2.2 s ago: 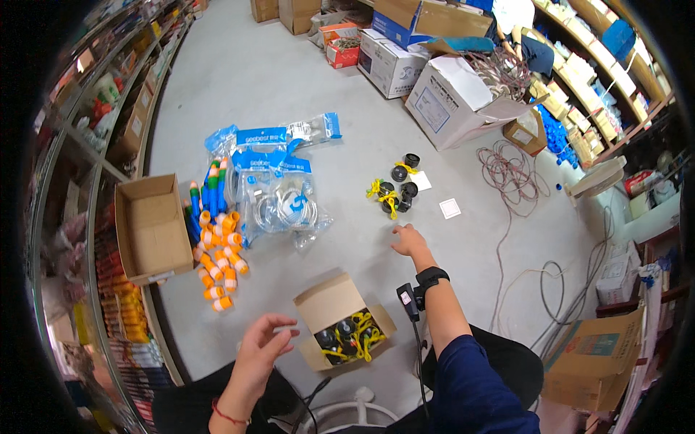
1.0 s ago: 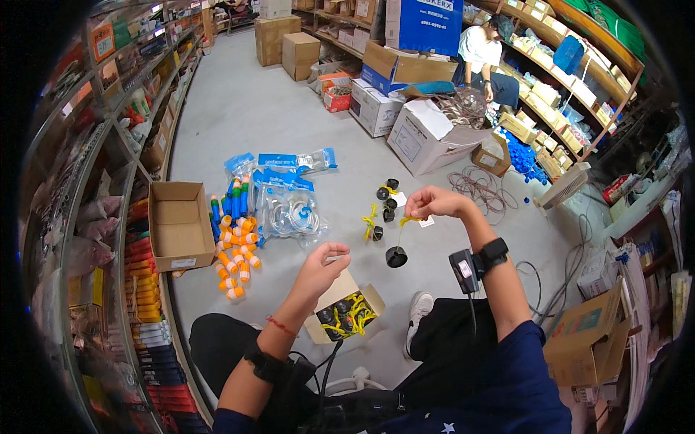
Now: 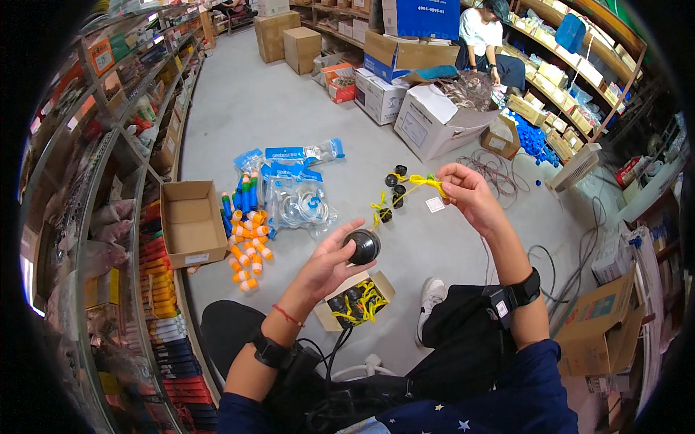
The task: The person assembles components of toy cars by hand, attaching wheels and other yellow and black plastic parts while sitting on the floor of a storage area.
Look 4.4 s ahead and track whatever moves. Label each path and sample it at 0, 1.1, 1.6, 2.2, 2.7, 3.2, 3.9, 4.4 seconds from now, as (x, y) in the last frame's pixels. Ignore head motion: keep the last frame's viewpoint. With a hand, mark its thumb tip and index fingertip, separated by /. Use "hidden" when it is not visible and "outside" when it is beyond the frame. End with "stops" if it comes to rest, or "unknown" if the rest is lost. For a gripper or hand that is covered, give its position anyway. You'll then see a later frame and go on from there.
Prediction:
black round part with yellow cord and green tip: (362, 246) (376, 261) (375, 262) (361, 257) (357, 255) (344, 251) (339, 255) (365, 289)
left hand: (355, 244)/(363, 223) (377, 263)/(383, 243) (374, 263)/(378, 244) (359, 250)/(364, 235) (361, 256)/(359, 236) (350, 252)/(346, 233) (352, 262)/(343, 240) (348, 270)/(334, 245)
right hand: (444, 187)/(438, 179) (388, 245)/(384, 230) (385, 243)/(384, 236) (382, 256)/(380, 248) (375, 258)/(371, 241) (363, 255)/(359, 239) (355, 256)/(346, 234) (366, 285)/(364, 281)

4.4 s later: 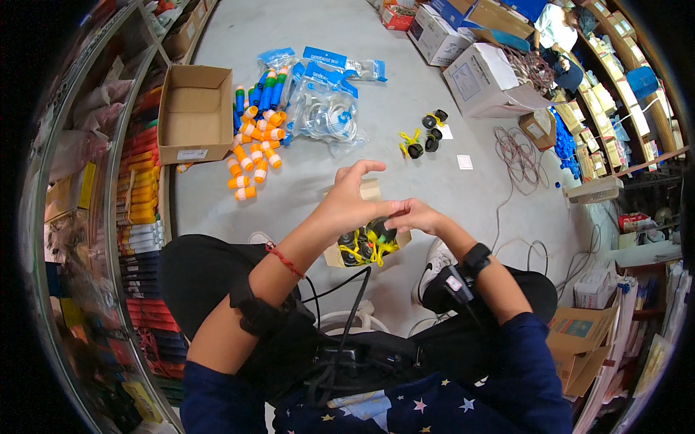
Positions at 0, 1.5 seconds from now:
right hand: (387, 225)/(384, 220) (382, 256)/(378, 236)

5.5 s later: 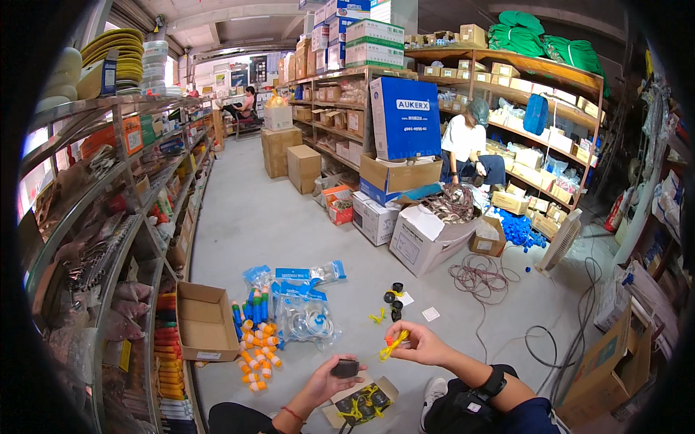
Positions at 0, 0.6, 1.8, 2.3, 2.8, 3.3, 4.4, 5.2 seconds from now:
black round part with yellow cord and orange tip: (345, 369) (335, 368) (346, 377) (362, 385) (368, 380) (376, 384) (372, 388) (371, 376)
left hand: (333, 354)/(356, 359) (317, 355)/(350, 362) (341, 367)/(355, 369) (358, 376)/(370, 379) (359, 367)/(377, 367) (383, 394)/(380, 374) (389, 395)/(388, 387) (378, 390)/(374, 368)
right hand: (392, 354)/(388, 340) (411, 326)/(408, 343) (390, 365)/(384, 359) (377, 403)/(365, 370) (384, 385)/(384, 374) (387, 389)/(398, 386) (382, 385)/(376, 383) (376, 372)/(375, 369)

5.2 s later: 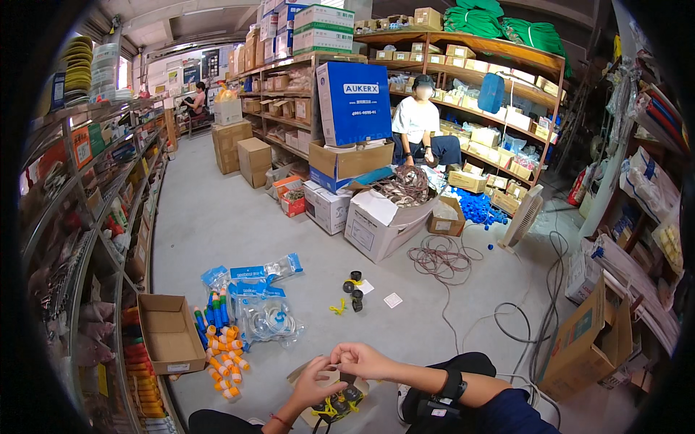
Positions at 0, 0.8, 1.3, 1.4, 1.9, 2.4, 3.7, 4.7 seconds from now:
black round part with yellow cord and orange tip: (335, 372) (312, 354) (306, 352) (310, 354) (314, 360) (317, 361) (335, 369) (334, 367)
left hand: (345, 385)/(337, 363) (311, 359)/(303, 340) (301, 354)/(301, 338) (304, 355)/(304, 340) (309, 361)/(310, 346) (312, 362)/(313, 348) (331, 368)/(335, 355) (337, 366)/(335, 352)
right hand: (338, 368)/(336, 365) (349, 356)/(346, 352) (359, 342)/(342, 331) (361, 338)/(344, 326) (357, 345)/(354, 338) (356, 339)/(352, 330) (356, 333)/(356, 331) (346, 356)/(345, 355)

